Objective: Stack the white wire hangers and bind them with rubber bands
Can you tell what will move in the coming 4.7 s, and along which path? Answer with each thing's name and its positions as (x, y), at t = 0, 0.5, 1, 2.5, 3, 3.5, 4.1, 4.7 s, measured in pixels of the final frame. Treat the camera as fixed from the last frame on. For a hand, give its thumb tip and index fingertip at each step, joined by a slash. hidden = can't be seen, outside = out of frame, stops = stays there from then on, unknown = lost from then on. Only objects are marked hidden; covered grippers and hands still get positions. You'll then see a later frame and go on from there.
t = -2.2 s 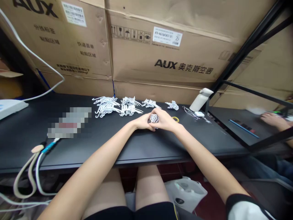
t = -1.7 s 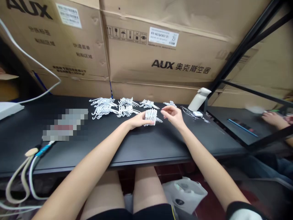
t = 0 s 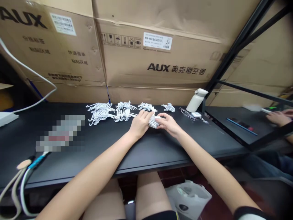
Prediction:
bundle of white wire hangers: (153, 121) (154, 119) (153, 120) (155, 117) (151, 114) (154, 112) (184, 104) (172, 104)
left hand: (148, 120)/(153, 114) (153, 122)/(152, 121) (151, 119)/(151, 119) (155, 120)/(155, 119) (148, 119)/(148, 116) (151, 120)/(153, 111) (147, 124)/(147, 119) (147, 124)/(147, 121)
right hand: (155, 118)/(158, 117) (155, 119)/(157, 116) (154, 120)/(157, 117) (165, 109)/(160, 113) (159, 113)/(155, 116) (159, 116)/(158, 113) (182, 110)/(185, 109) (175, 107)/(175, 105)

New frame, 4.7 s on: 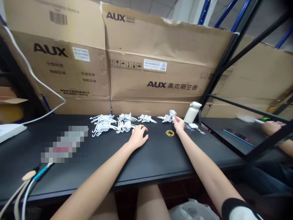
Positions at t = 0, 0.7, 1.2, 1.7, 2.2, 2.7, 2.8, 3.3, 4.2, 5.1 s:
small stack of white wire hangers: hidden hidden hidden hidden hidden hidden hidden (143, 123) (130, 117) (129, 121)
left hand: (147, 135)/(148, 132) (148, 136)/(149, 134) (148, 136)/(148, 134) (145, 135)/(147, 134) (144, 131)/(145, 129) (136, 117)/(136, 111) (137, 120)/(137, 117) (131, 130)/(133, 128) (132, 120)/(131, 116) (131, 122)/(131, 121)
right hand: (173, 119)/(173, 117) (174, 119)/(171, 116) (147, 124)/(146, 121) (141, 119)/(144, 113) (141, 117)/(141, 117) (137, 127)/(137, 129) (138, 128)/(137, 129) (149, 126)/(148, 127) (137, 124)/(135, 123) (137, 130)/(136, 131)

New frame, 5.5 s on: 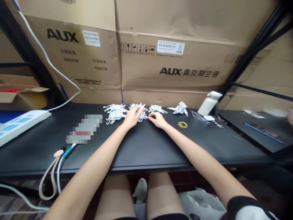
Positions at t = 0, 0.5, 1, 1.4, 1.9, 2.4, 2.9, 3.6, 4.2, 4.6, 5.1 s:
white wire hanger: hidden hidden hidden hidden hidden hidden (149, 116) (154, 104) (146, 110) hidden hidden
left hand: (142, 110)/(143, 109) (142, 109)/(143, 113) (144, 112)/(144, 111) (143, 111)/(144, 112) (142, 110)/(142, 114) (143, 110)/(144, 112) (146, 113)/(146, 116) (143, 109)/(142, 108) (147, 110)/(146, 111) (147, 110)/(145, 112) (149, 113)/(146, 111)
right hand: (149, 118)/(148, 119) (149, 118)/(148, 119) (149, 117)/(147, 117) (150, 118)/(148, 117) (150, 118)/(147, 119) (152, 118)/(148, 118) (153, 117)/(152, 118) (156, 106)/(156, 107) (149, 115)/(150, 116) stops

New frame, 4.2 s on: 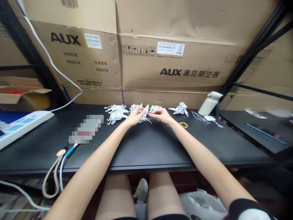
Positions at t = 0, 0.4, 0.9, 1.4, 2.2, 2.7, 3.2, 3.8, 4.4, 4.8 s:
small stack of white wire hangers: (144, 112) (145, 110) (144, 111) (136, 108) (142, 113) stops
white wire hanger: hidden hidden hidden hidden hidden (148, 117) (154, 116) (153, 107) hidden hidden
left hand: (147, 111)/(146, 111) (147, 111)/(145, 112) (149, 113)/(147, 112) (141, 104)/(140, 108) (149, 115)/(143, 116) (147, 112)/(143, 115) (147, 112)/(143, 114) (146, 111)/(143, 113) (148, 111)/(146, 113) (147, 110)/(146, 112)
right hand: (149, 116)/(150, 116) (149, 115)/(149, 115) (149, 116)/(149, 116) (148, 120)/(149, 121) (152, 120)/(152, 122) (153, 119)/(151, 121) (161, 117)/(159, 119) (156, 110)/(156, 111) (150, 114)/(150, 115) (149, 115)/(150, 115)

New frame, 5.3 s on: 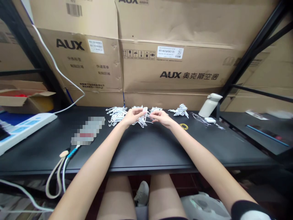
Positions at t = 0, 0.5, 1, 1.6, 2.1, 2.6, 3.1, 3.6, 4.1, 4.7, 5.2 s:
small stack of white wire hangers: (144, 114) (144, 114) (144, 114) (143, 115) (143, 116) (143, 115) (142, 115) (143, 115) (135, 112) (137, 114) (141, 114)
white wire hanger: hidden hidden hidden hidden hidden hidden hidden hidden hidden (154, 119) (146, 113)
left hand: (147, 112)/(147, 112) (148, 113)/(147, 113) (147, 113)/(146, 112) (147, 111)/(147, 115) (148, 111)/(149, 114) (147, 110)/(148, 110) (143, 109)/(146, 111) (144, 109)/(146, 115) (131, 102)/(136, 109) (139, 105)/(141, 113) (141, 107)/(142, 114)
right hand: (150, 116)/(150, 117) (149, 117)/(149, 118) (147, 116)/(147, 119) (147, 118)/(147, 120) (146, 117)/(146, 120) (145, 117)/(147, 121) (145, 118)/(146, 121) (144, 119)/(145, 123) (151, 113)/(150, 117) (158, 120)/(158, 121) (149, 117)/(151, 118)

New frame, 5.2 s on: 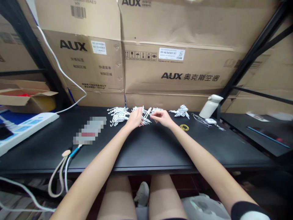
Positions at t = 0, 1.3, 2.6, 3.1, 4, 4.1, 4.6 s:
small stack of white wire hangers: (142, 114) (144, 118) (134, 113) (137, 114) (139, 115) (139, 115) (141, 114)
white wire hanger: hidden hidden (142, 122) (147, 122) (155, 120) (154, 117) (149, 112)
left hand: (142, 108)/(143, 115) (148, 110)/(148, 117) (135, 104)/(138, 111) (138, 105)/(140, 112) (140, 105)/(141, 113) (140, 106)/(141, 113) (143, 107)/(143, 115)
right hand: (150, 117)/(152, 118) (146, 120)/(146, 122) (148, 125)/(142, 122) (155, 122)/(150, 119) (161, 121)/(160, 122) (160, 119)/(159, 120) (152, 116)/(154, 117)

